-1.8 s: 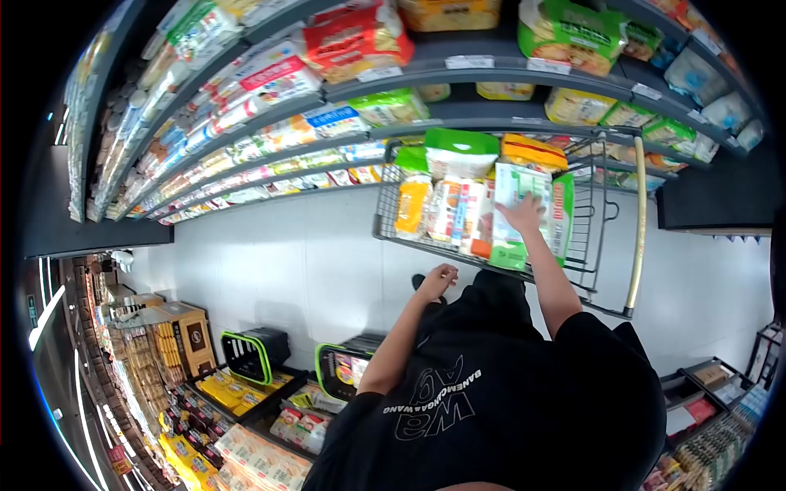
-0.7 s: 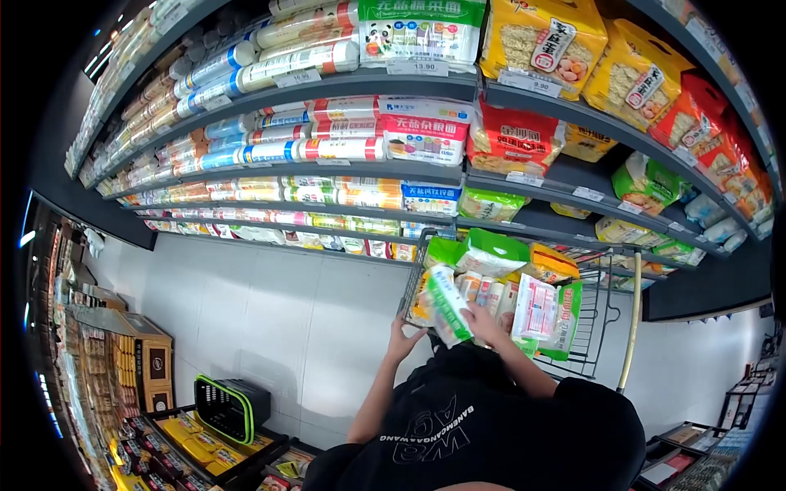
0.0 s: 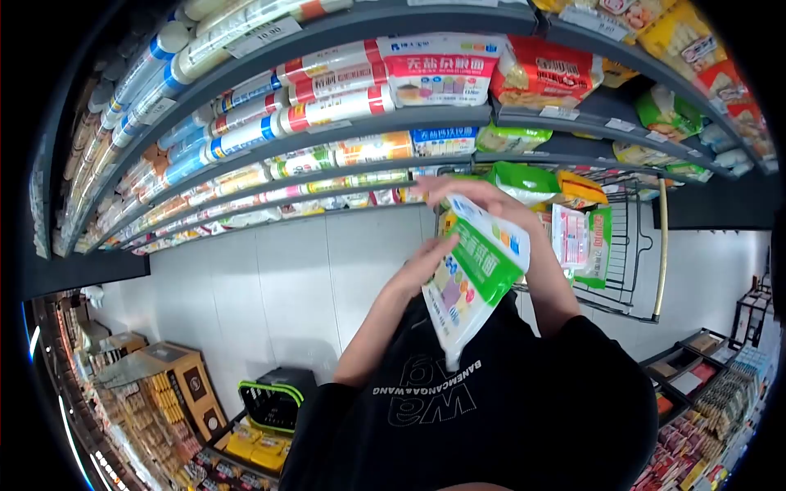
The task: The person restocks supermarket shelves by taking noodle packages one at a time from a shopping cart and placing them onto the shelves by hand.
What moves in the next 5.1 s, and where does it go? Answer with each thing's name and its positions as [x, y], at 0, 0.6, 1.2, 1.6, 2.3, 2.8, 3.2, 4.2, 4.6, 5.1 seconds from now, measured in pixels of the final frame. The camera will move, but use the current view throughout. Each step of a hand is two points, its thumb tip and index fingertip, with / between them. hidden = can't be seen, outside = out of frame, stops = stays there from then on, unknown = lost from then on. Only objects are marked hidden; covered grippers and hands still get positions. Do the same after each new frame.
green and white panda noodle pack: [473, 276] [437, 169] outside outside outside stops
pink and white noodle pack: [569, 237] [569, 237] [569, 237] [569, 237] [569, 237] [558, 234] [578, 230] [473, 283] [403, 326] [399, 278]
left hand: [454, 236]/[465, 248] [347, 179]/[412, 197] outside outside [509, 208]/[508, 205] [524, 254]/[517, 259] [549, 242]/[542, 243] [488, 266]/[488, 281] [406, 320]/[415, 329] [343, 282]/[372, 279]
right hand: [498, 208]/[430, 201] [472, 147]/[469, 135] unknown

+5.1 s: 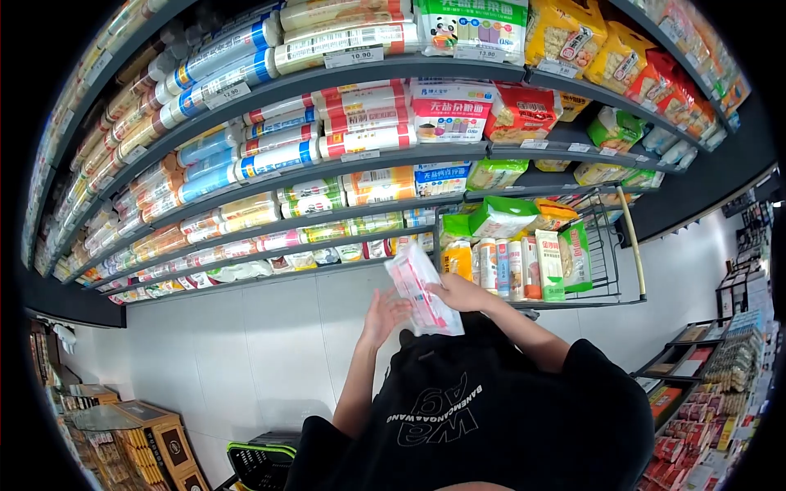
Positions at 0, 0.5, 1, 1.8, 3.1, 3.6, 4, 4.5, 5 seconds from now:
pink and white noodle pack: [424, 291] [461, 181] [452, 116] [459, 119] stops
long cream noodle pack with green end: [549, 265] [549, 265] [549, 265] [549, 265] [543, 271] [531, 264] [507, 251] [470, 239] [453, 270]
left hand: [379, 289]/[402, 289] [439, 215]/[437, 184] [436, 132]/[429, 128] [453, 218]/[449, 201] [445, 304]/[442, 309] [470, 284]/[466, 290] [511, 271]/[507, 263] [485, 260]/[478, 246] [458, 276]/[473, 293]
right hand: [428, 287]/[433, 289] [473, 176]/[468, 175] [472, 113]/[465, 122] [500, 221]/[504, 204] [547, 266]/[560, 263] [539, 261]/[543, 256] [526, 251]/[524, 241] [505, 214]/[482, 220] [464, 247]/[449, 251]

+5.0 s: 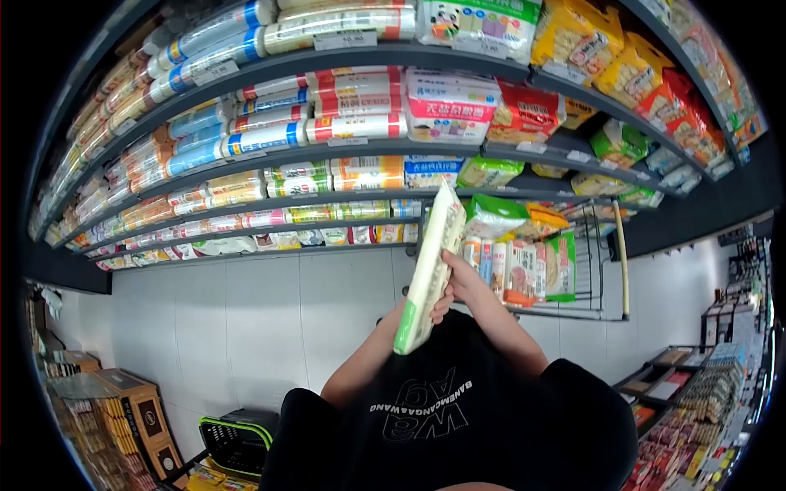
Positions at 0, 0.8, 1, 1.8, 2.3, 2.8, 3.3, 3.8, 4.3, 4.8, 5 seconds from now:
long cream noodle pack with green end: [430, 268] [512, 274] [545, 265] [553, 256] [363, 342] stops
wire shopping cart: [526, 258] [526, 258] [526, 258] [526, 258] [526, 258] [529, 258] [521, 270] [502, 300] [466, 305] [408, 312] [384, 318]
left hand: [431, 276]/[445, 296] [483, 300]/[483, 297] [481, 290]/[482, 290] [453, 310]/[450, 316] [455, 312]/[452, 316] [441, 324]/[440, 327] [405, 351]/[404, 352] [354, 439]/[354, 436] [336, 448]/[340, 445] [233, 373]/[239, 373] [244, 390]/[249, 391]
right hand: [441, 247]/[426, 248] [509, 268]/[508, 264] [534, 263]/[534, 261] [535, 264]/[545, 253] [467, 275]/[478, 273] [450, 294]/[455, 306] [433, 313]/[444, 319] [389, 341]/[396, 336] [359, 345]/[367, 339] [306, 332]/[316, 331] [289, 329]/[295, 327]

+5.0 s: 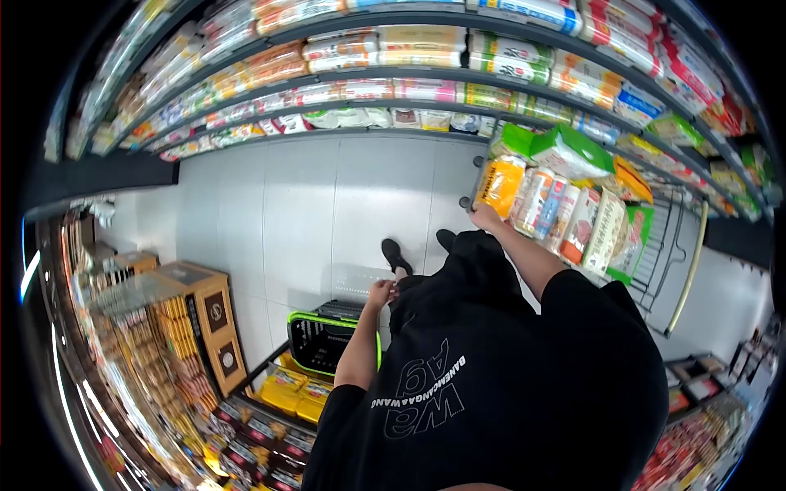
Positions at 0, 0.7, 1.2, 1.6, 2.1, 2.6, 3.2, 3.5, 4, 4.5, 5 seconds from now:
orange and white noodle roll: [533, 201] [533, 201] [533, 201] [489, 207] [467, 203] [416, 187] [383, 186] [363, 182] [375, 148] [392, 86] hidden
wire shopping cart: [587, 221] [552, 211] stops
left hand: [391, 279]/[394, 280] [315, 243]/[322, 244] [322, 226]/[327, 229] [326, 208]/[331, 213] [382, 204]/[382, 209] [423, 198]/[428, 171] [286, 139]/[315, 158] [254, 149]/[267, 158] [252, 116]/[260, 116] [296, 57]/[297, 46] [308, 37]/[311, 34]
right hand: [471, 212]/[473, 211] [470, 221]/[485, 220] [470, 193]/[487, 202] [471, 195]/[494, 209] [456, 186]/[461, 195] [413, 176]/[415, 186] [390, 121]/[386, 136] [311, 134]/[312, 159] [296, 93]/[310, 110] [350, 31]/[367, 27] [351, 19]/[364, 14]

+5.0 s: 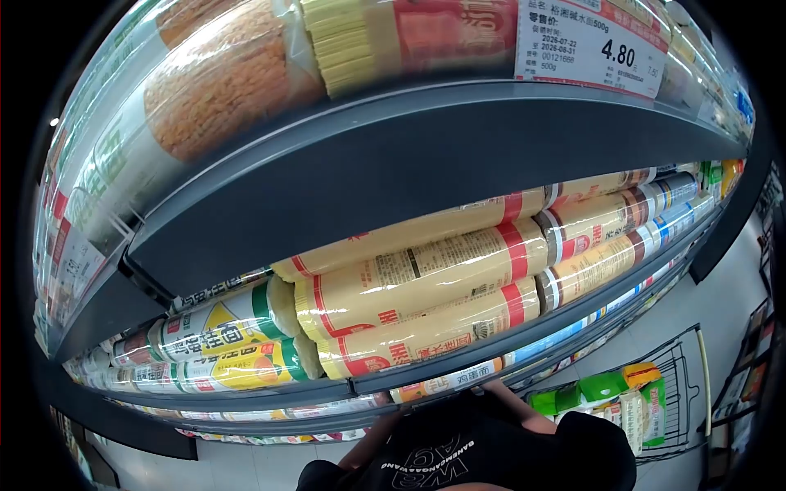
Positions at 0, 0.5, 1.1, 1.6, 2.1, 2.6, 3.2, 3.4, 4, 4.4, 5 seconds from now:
long cream noodle pack with green end: [631, 420] [631, 420] [631, 420] [631, 420] [626, 425] [624, 429] [613, 438] stops
wire shopping cart: [624, 399] [624, 399] [624, 399] [624, 399] [624, 399] [629, 421] [621, 423] [620, 424] [609, 452] [594, 480] [588, 478]
left hand: [422, 390]/[415, 382] [437, 397]/[430, 388] [429, 449]/[429, 447] outside [525, 422]/[522, 423] [550, 461]/[545, 464] [544, 490]/[542, 480] outside/[538, 484] outside outside outside
right hand: [464, 371]/[467, 360] [452, 393]/[455, 379] [496, 446]/[506, 435] outside [628, 450]/[640, 445] [621, 434]/[625, 429] [561, 488]/[562, 483] outside/[561, 485] outside [689, 472]/[693, 468] [693, 429]/[698, 434]

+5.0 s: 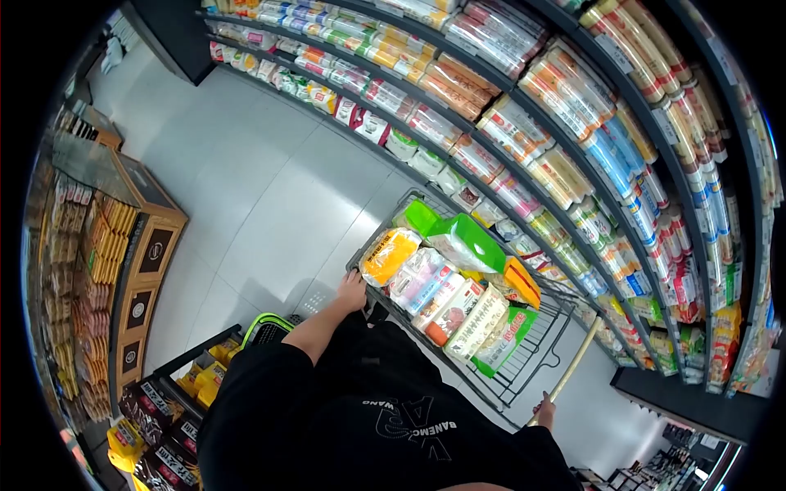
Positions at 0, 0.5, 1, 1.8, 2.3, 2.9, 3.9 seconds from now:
green bag of sliced noodles: [504, 340] [504, 340] [504, 340] [504, 340] [504, 340] [504, 340] [480, 295]
wire shopping cart: [469, 307] [473, 300] [481, 313] [485, 303] [482, 301] [481, 302] [457, 281]
left hand: [364, 296]/[365, 281] [390, 332]/[388, 320] [410, 375]/[413, 360] [473, 390]/[474, 375] [411, 403]/[405, 398] [400, 428]/[396, 421] [496, 369]/[494, 363]
right hand: [544, 392]/[541, 403] [560, 390]/[557, 404] [581, 381]/[576, 394] [573, 350]/[581, 350] [563, 347]/[569, 343] [559, 349]/[561, 342] [506, 327]/[513, 315]

